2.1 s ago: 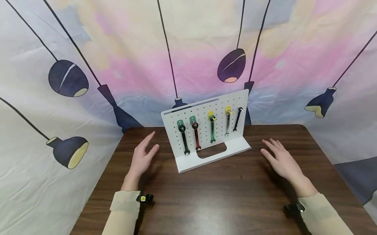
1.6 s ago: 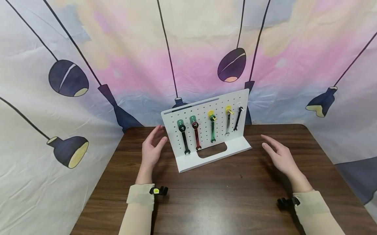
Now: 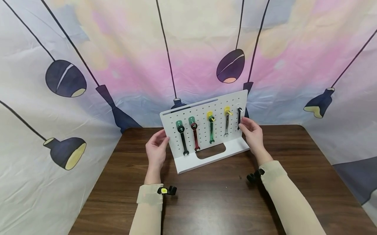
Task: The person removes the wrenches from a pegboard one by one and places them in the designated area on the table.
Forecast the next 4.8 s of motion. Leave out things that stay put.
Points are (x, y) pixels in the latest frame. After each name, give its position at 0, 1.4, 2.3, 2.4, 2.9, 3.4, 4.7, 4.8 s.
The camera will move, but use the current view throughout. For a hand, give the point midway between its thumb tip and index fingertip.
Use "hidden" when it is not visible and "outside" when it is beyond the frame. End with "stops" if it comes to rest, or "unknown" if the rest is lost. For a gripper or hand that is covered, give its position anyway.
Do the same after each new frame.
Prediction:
purple wrench: (239, 118) (238, 120) (241, 123) (241, 123) (243, 126) stops
right hand: (237, 121) (233, 121) (235, 124) (235, 125) (238, 127) (240, 128) stops

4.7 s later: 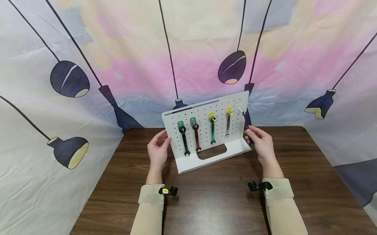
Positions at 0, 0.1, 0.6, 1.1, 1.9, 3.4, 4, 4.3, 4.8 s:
purple wrench: (247, 127) (247, 127) (247, 127) (247, 127) (249, 126) (232, 160) (223, 178) stops
right hand: (243, 129) (243, 128) (243, 128) (242, 128) (244, 126) (226, 162) (218, 179) stops

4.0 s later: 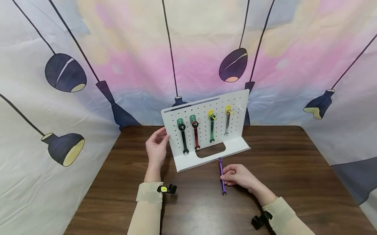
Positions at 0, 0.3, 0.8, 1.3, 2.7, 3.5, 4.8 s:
right hand: (217, 177) (216, 179) (216, 180) (216, 181) (217, 182) (226, 159) (228, 122)

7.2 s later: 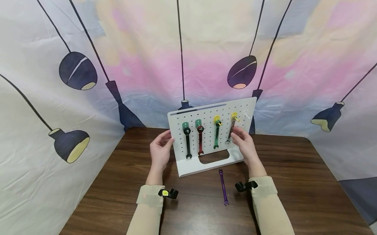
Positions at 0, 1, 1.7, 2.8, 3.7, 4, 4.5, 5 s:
silver wrench: (232, 131) (235, 134) (237, 138) (238, 138) (238, 137) (238, 136) (236, 137) (233, 151)
right hand: (229, 131) (229, 134) (232, 136) (233, 136) (233, 135) (232, 133) (230, 135) (227, 149)

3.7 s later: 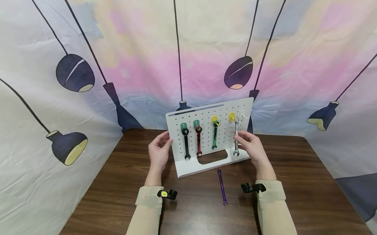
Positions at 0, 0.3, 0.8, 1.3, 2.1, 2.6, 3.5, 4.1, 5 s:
silver wrench: (236, 137) (235, 136) (234, 137) (231, 151) (231, 172) (232, 178) (231, 185) stops
right hand: (231, 135) (230, 133) (228, 135) (225, 149) (225, 170) (225, 175) (225, 182) (224, 184) (224, 185)

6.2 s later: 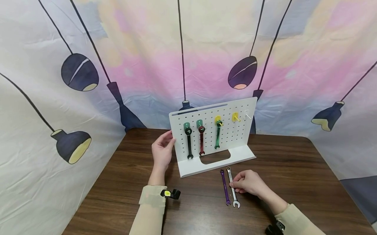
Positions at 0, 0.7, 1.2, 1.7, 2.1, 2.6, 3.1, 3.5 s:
right hand: (228, 186) (228, 186) (227, 185) (230, 179) (233, 174) (234, 168) (231, 162) (227, 156)

